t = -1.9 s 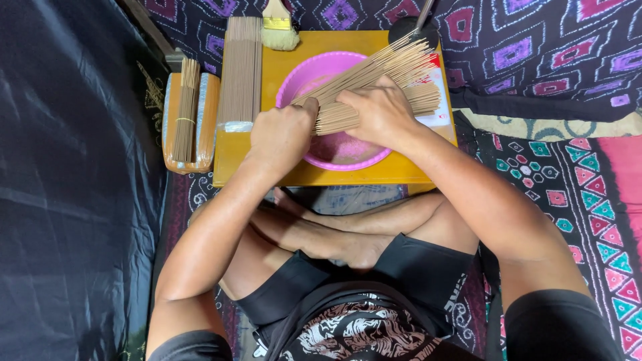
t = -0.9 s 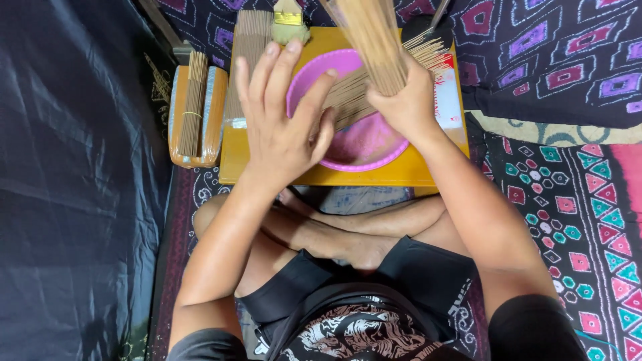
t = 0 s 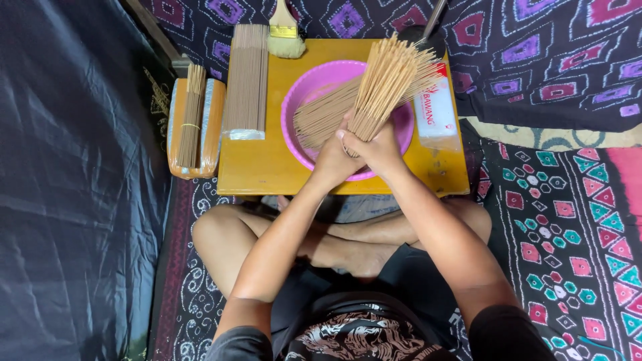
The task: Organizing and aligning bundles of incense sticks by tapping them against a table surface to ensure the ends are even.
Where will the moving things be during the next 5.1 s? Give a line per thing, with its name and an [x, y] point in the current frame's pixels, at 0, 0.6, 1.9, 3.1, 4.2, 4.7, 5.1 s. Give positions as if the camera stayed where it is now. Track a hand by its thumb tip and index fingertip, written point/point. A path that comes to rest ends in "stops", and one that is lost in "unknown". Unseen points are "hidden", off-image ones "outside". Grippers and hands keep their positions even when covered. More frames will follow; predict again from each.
large bundle of incense sticks: [376, 98] [368, 98] [369, 101] [374, 101] [320, 101] [319, 100] [296, 97]
left hand: [371, 156]/[346, 94] [379, 146]/[350, 99] [380, 142]/[364, 111] [380, 152]/[371, 127] [342, 132]/[329, 121] [339, 132]/[327, 121] [326, 126]/[314, 118]
right hand: [343, 136]/[348, 118] [341, 122]/[352, 89] [336, 131]/[345, 112] [347, 128]/[354, 101] [382, 104]/[388, 96] [374, 103]/[386, 101] [382, 103]/[391, 96]

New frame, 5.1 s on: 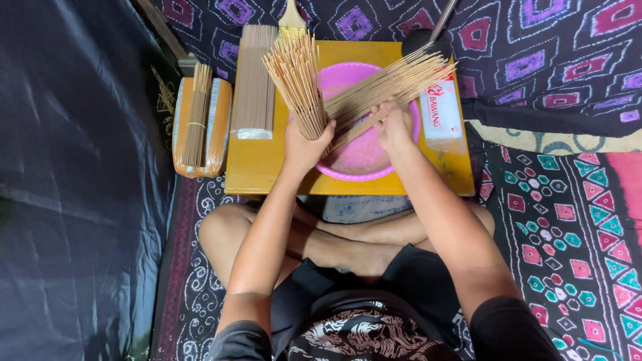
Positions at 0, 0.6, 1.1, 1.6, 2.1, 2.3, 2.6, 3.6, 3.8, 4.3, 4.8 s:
large bundle of incense sticks: [303, 96] [348, 93] [379, 102] [385, 96] [385, 101] [386, 97] [391, 100] [376, 101] [380, 102] [381, 100] [366, 93]
left hand: [332, 126]/[321, 117] [370, 132]/[355, 120] [384, 151]/[369, 121] [384, 149]/[364, 109] [384, 154]/[373, 116] [380, 155]/[359, 87] [385, 155]/[358, 91] [381, 150]/[370, 128] [379, 155]/[379, 134] [382, 149]/[368, 133] [372, 143]/[361, 130]
right hand: [388, 104]/[396, 97] [405, 82]/[395, 81] [360, 136]/[393, 83] [351, 122]/[368, 100] [349, 132]/[356, 103] [356, 132]/[370, 104] [352, 124]/[368, 93] [348, 125]/[373, 87] [346, 136]/[354, 99] [351, 128]/[361, 105] [357, 133]/[380, 71]

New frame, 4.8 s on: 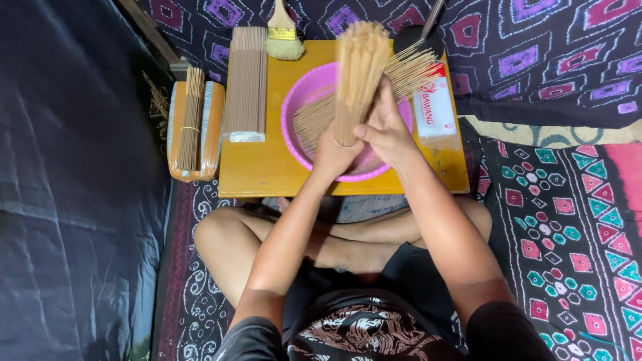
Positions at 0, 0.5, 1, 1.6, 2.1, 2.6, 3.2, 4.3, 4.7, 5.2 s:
large bundle of incense sticks: [356, 90] [329, 95] [329, 95] [317, 88] [349, 93] [364, 97] [387, 97] [376, 94] [373, 94] [378, 97]
left hand: [365, 140]/[353, 127] [348, 135]/[333, 123] [347, 130]/[334, 119] [343, 127]/[328, 119] [369, 141]/[355, 128] [372, 146]/[362, 121] [384, 157]/[362, 98] [382, 149]/[354, 107] [382, 143]/[359, 114] [374, 137]/[357, 117]
right hand: [348, 131]/[369, 68] [378, 105]/[387, 104] [367, 100]/[379, 95] [408, 79]/[404, 76] [393, 98]/[381, 95] [386, 110]/[391, 87] [350, 132]/[367, 100] [346, 122]/[361, 100] [342, 128]/[357, 105] [343, 131]/[355, 110]

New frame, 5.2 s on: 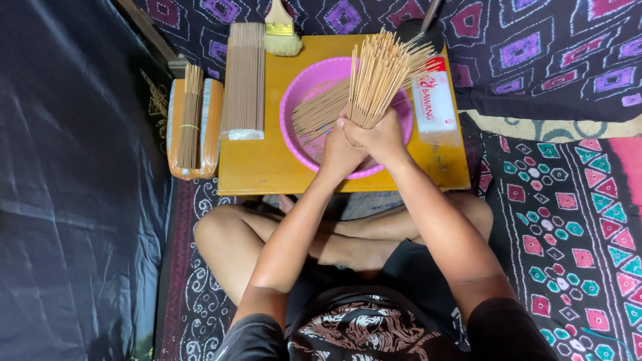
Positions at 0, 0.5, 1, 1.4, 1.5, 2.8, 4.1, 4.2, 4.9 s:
large bundle of incense sticks: [373, 92] [287, 79] [250, 80] [289, 102] [328, 116] [375, 109] [384, 118] [386, 114] [388, 106]
pink plastic basin: [345, 117] [345, 117] [332, 95] [335, 85] [327, 87] stops
loose pile of incense sticks: [334, 105] [334, 105] [352, 70] [352, 61] [348, 67] stops
left hand: [370, 133]/[352, 113] [330, 120]/[313, 103] [311, 111]/[294, 100] [339, 146]/[324, 133] [356, 158]/[341, 144] [378, 163]/[355, 138] [384, 164]/[367, 134] [383, 163]/[367, 135] [382, 166]/[368, 145]
right hand: [338, 128]/[350, 107] [386, 168]/[388, 149] [351, 145]/[345, 138] [371, 135]/[368, 120] [375, 148]/[377, 122] [343, 141]/[366, 112] [349, 147]/[352, 132] [350, 147]/[360, 109] [352, 139]/[360, 113]

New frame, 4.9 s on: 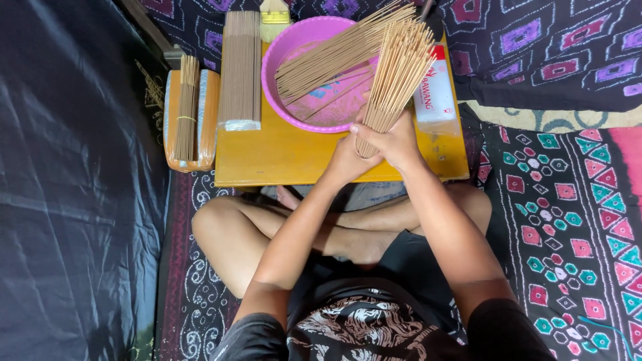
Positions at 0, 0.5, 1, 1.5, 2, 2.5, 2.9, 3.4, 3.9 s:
large bundle of incense sticks: [390, 95] [402, 98] [388, 100] [413, 151] [392, 156] [365, 126] [388, 96] [390, 85] [388, 87]
left hand: [384, 157]/[370, 136] [388, 163]/[377, 143] [380, 174]/[370, 155] [376, 225]/[385, 203] [323, 135]/[370, 170] [406, 148]/[373, 93] [414, 109]/[390, 62] [417, 95]/[398, 56] [414, 98]/[391, 52]
right hand: [353, 129]/[362, 102] [365, 130]/[376, 110] [412, 132]/[474, 78] [387, 153]/[381, 153] [383, 141]/[384, 142] [384, 137]/[370, 122] [361, 131]/[356, 115] [360, 128]/[360, 108] [352, 135]/[357, 110]

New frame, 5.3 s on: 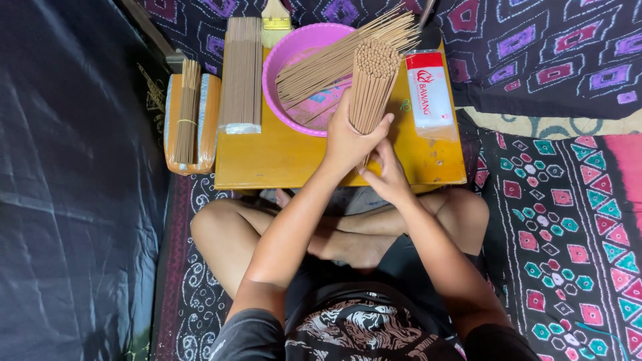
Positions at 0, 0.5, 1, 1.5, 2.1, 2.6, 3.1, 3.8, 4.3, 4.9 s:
large bundle of incense sticks: [369, 100] [376, 102] [378, 104] [383, 103] [383, 99] [373, 100] [368, 89] [389, 123] [388, 132] [385, 146]
left hand: [393, 119]/[373, 95] [392, 134]/[373, 110] [390, 147]/[369, 115] [382, 157]/[371, 144] [379, 158]/[370, 149] [375, 157]/[369, 148] [378, 167]/[375, 160] [380, 209]/[376, 207] [377, 233]/[385, 228] [384, 220]/[385, 230]
right hand: [360, 173]/[372, 132] [341, 133]/[366, 77] [352, 110]/[369, 88] [356, 112]/[378, 84] [355, 117]/[373, 76] [358, 128]/[370, 81] [378, 139]/[378, 94] [378, 187]/[354, 170] [373, 186]/[358, 179] [372, 185]/[360, 151]

